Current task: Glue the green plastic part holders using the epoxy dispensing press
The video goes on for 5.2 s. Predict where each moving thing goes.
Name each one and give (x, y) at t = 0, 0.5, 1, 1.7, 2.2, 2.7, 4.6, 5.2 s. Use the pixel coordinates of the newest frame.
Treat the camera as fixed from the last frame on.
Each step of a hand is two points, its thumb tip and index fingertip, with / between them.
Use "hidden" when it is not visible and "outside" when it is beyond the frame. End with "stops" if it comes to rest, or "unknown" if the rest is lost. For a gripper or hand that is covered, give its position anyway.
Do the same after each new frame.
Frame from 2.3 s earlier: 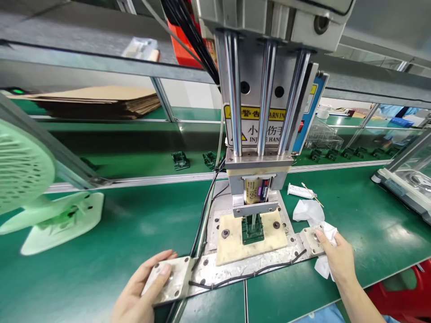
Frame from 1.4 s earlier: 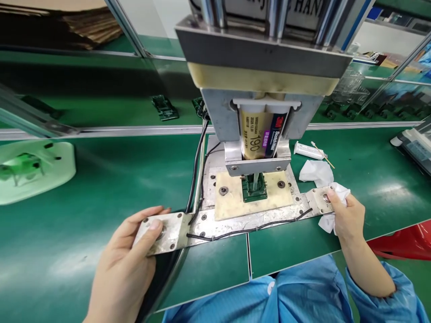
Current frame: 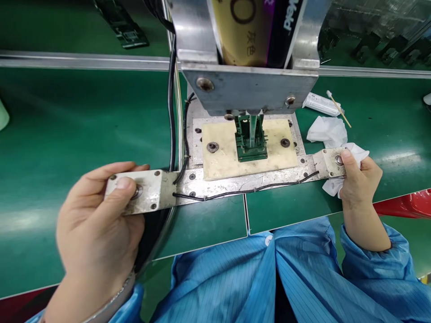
green plastic part holder: (251, 139) (251, 139) (251, 139) (251, 139) (248, 145) (250, 216) (89, 22) (89, 22)
green plastic part holder: hidden hidden hidden hidden outside outside outside (14, 44)
crumpled white wipe: (346, 168) (346, 168) (345, 168) (343, 169) (342, 169) (319, 227) hidden hidden
left hand: (142, 179)/(131, 166) (148, 179)/(131, 166) (148, 178)/(132, 166) (190, 173)/(144, 117) (263, 149)/(248, 129) (279, 253)/(273, 204) (23, 4)/outside (19, 30)/(21, 48)
right hand: (342, 151)/(339, 159) (342, 150)/(339, 158) (341, 150)/(338, 158) (339, 151)/(336, 157) (336, 150)/(333, 155) (301, 252)/(312, 232) unknown

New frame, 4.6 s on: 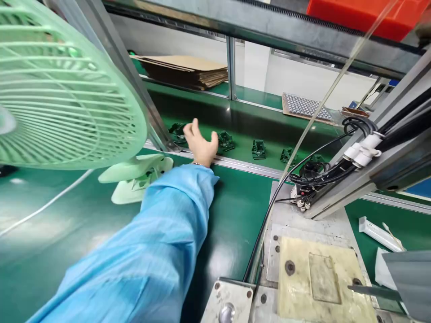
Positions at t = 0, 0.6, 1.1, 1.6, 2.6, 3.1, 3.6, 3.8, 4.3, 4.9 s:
green plastic part holder: (178, 135) (205, 156) (212, 218) outside (342, 284) stops
left hand: (214, 136)/(195, 122) (211, 151)/(205, 157) (220, 225)/(209, 220) outside/(317, 260) (252, 297)/(238, 262) (238, 280)/(229, 258) (243, 283)/(231, 259) (239, 279)/(228, 255) (256, 298)/(232, 263) (251, 286)/(232, 262)

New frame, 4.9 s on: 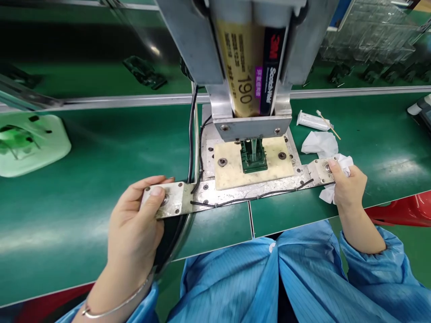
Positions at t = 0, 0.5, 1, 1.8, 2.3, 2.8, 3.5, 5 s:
green plastic part holder: (254, 156) (254, 156) (254, 156) (254, 156) (251, 171) (246, 191) (273, 289) (112, 75)
crumpled white wipe: (337, 177) (339, 175) (338, 175) (337, 176) (336, 177) (335, 177) (278, 289) hidden
left hand: (171, 183)/(162, 179) (171, 184)/(161, 180) (170, 185)/(161, 180) (174, 184)/(156, 169) unknown
right hand: (328, 160)/(332, 170) (331, 159)/(336, 172) (332, 159)/(339, 173) (330, 161)/(339, 176) (327, 160)/(332, 173) (328, 158)/(329, 167) (291, 305)/(295, 307) unknown

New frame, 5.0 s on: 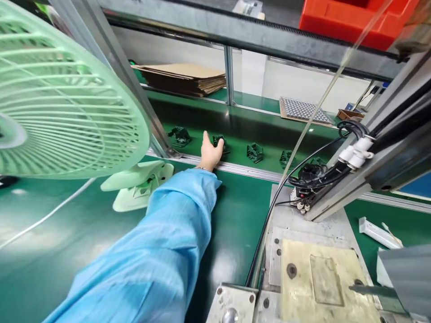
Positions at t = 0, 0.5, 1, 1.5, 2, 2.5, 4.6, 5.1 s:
green plastic part holder: (179, 137) (193, 138) (213, 202) outside (335, 270) (337, 274) stops
left hand: (224, 137)/(210, 129) (201, 132)/(196, 136) (222, 209)/(216, 207) outside/(299, 257) (354, 293)/(322, 237) (253, 284)/(234, 250) unknown

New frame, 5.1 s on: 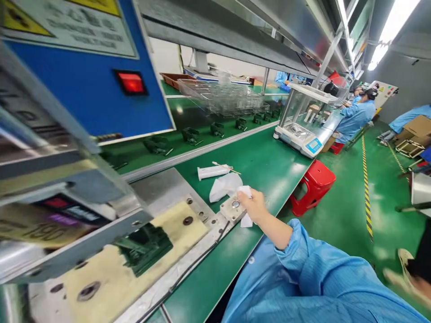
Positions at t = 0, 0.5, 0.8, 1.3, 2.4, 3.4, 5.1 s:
green plastic part holder: (143, 247) (143, 247) (143, 247) (143, 247) (131, 262) outside hidden
right hand: (236, 193)/(236, 200) (239, 195)/(240, 198) (241, 194)/(246, 196) (241, 194)/(247, 198) (241, 194)/(247, 200) unknown

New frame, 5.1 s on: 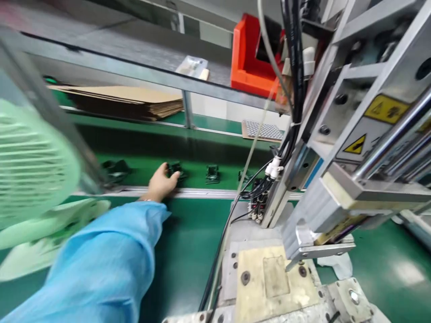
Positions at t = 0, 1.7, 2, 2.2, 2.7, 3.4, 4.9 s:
green plastic part holder: (175, 170) (204, 171) stops
crumpled white wipe: hidden hidden outside (381, 320) (357, 277) outside (157, 313)
folded white wipe: (338, 265) (338, 265) (338, 265) (338, 265) (338, 265) (334, 250) (277, 269)
left hand: (185, 167)/(178, 163) (169, 207)/(161, 208) (174, 213)/(169, 218) unknown

